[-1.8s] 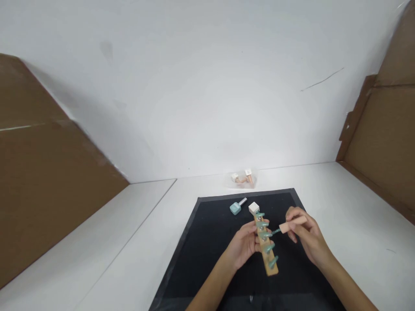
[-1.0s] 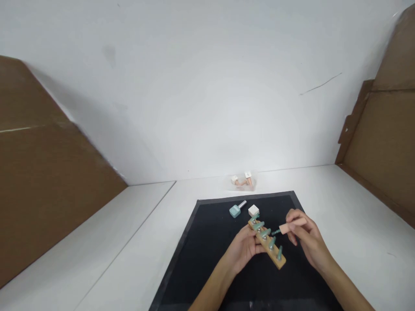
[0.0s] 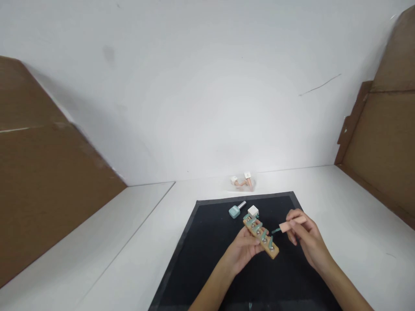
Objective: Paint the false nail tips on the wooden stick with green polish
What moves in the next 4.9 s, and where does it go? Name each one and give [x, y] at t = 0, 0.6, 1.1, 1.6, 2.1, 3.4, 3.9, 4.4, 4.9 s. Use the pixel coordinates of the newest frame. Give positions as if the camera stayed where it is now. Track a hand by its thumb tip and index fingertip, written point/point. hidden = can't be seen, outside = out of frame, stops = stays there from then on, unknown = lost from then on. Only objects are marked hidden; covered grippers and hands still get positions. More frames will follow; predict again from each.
wooden stick with green false nail tips: [261, 236] [263, 239] [263, 240] [262, 241] [263, 241] [264, 243] stops
nail polish brush with peach handle: [290, 225] [286, 229] [285, 229] [285, 228] [282, 233] [282, 234] [283, 232] stops
left hand: [262, 243]/[260, 225] [266, 247]/[263, 227] [266, 247]/[264, 228] [264, 251]/[262, 229] [266, 251]/[264, 228] [269, 253]/[266, 231] stops
right hand: [291, 218]/[288, 222] [284, 221]/[282, 227] [282, 220]/[283, 227] [283, 219]/[283, 226] [279, 225]/[280, 232] [279, 226]/[280, 234] [281, 223]/[281, 231] stops

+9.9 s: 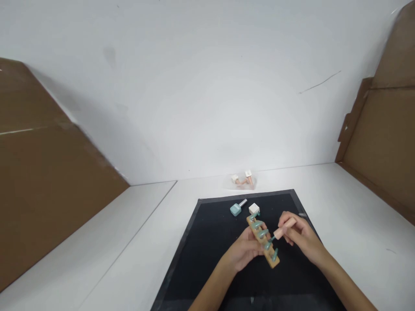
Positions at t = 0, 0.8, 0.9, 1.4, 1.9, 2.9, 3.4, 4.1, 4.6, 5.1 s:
right hand: [279, 224]/[281, 229] [280, 228]/[282, 237] [279, 229]/[283, 237] [288, 222]/[287, 227] [280, 232]/[280, 237] [282, 226]/[285, 237] [286, 228]/[285, 233] [282, 229]/[283, 234] [286, 223]/[285, 226] [282, 223]/[284, 232]

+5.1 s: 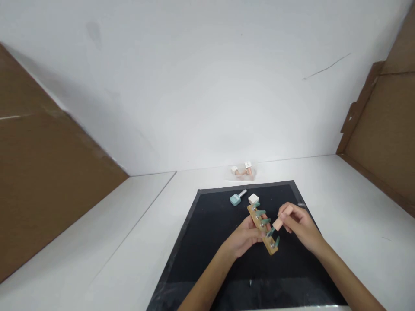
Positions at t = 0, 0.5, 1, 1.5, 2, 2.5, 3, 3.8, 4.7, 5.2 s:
wooden stick with green false nail tips: [263, 229] [262, 219] stops
nail polish brush with peach handle: [281, 219] [285, 213] [285, 208] [281, 210] [281, 211] [284, 211] [285, 211] [280, 214] [284, 209] [281, 212]
left hand: [266, 237]/[266, 218] [266, 223]/[264, 206] [264, 219]/[264, 206] [263, 220]/[267, 208] [262, 221]/[267, 208] [263, 222]/[268, 209] [262, 223]/[266, 210] [263, 219]/[267, 209] stops
right hand: [279, 212]/[281, 222] [283, 206]/[284, 214] [285, 203]/[284, 208] [280, 205]/[279, 210] [280, 205]/[283, 214] [281, 205]/[285, 215] [282, 204]/[285, 212] [281, 210]/[278, 212] [284, 203]/[283, 209] [280, 207]/[279, 217]

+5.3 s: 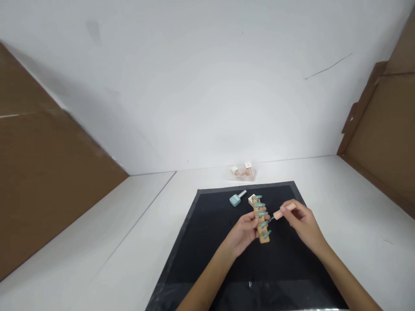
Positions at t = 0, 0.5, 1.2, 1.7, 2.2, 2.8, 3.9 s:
wooden stick with green false nail tips: [261, 219] [259, 218] [258, 218] [258, 218] [259, 223] [263, 228] [264, 229]
nail polish brush with peach handle: [283, 213] [283, 214] [278, 220] [279, 218] [287, 205] stops
left hand: [261, 220]/[265, 210] [258, 218]/[264, 209] [258, 217]/[264, 207] [258, 218]/[263, 208] [260, 226]/[264, 216] [265, 237]/[271, 217] [266, 236]/[272, 221]
right hand: [280, 206]/[280, 218] [283, 207]/[281, 212] [275, 213]/[277, 224] [276, 210]/[279, 223] [288, 202]/[285, 203] [286, 205]/[283, 204] [288, 208]/[284, 206]

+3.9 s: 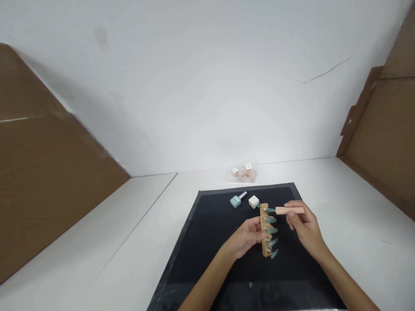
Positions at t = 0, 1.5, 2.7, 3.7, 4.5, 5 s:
wooden stick with green false nail tips: [267, 230] [265, 229] [266, 230] [257, 220] [254, 214] [258, 215]
left hand: [268, 237]/[274, 222] [269, 234]/[271, 221] [275, 241]/[263, 226] [266, 222]/[254, 217] [261, 216]/[252, 212] [261, 215]/[262, 208]

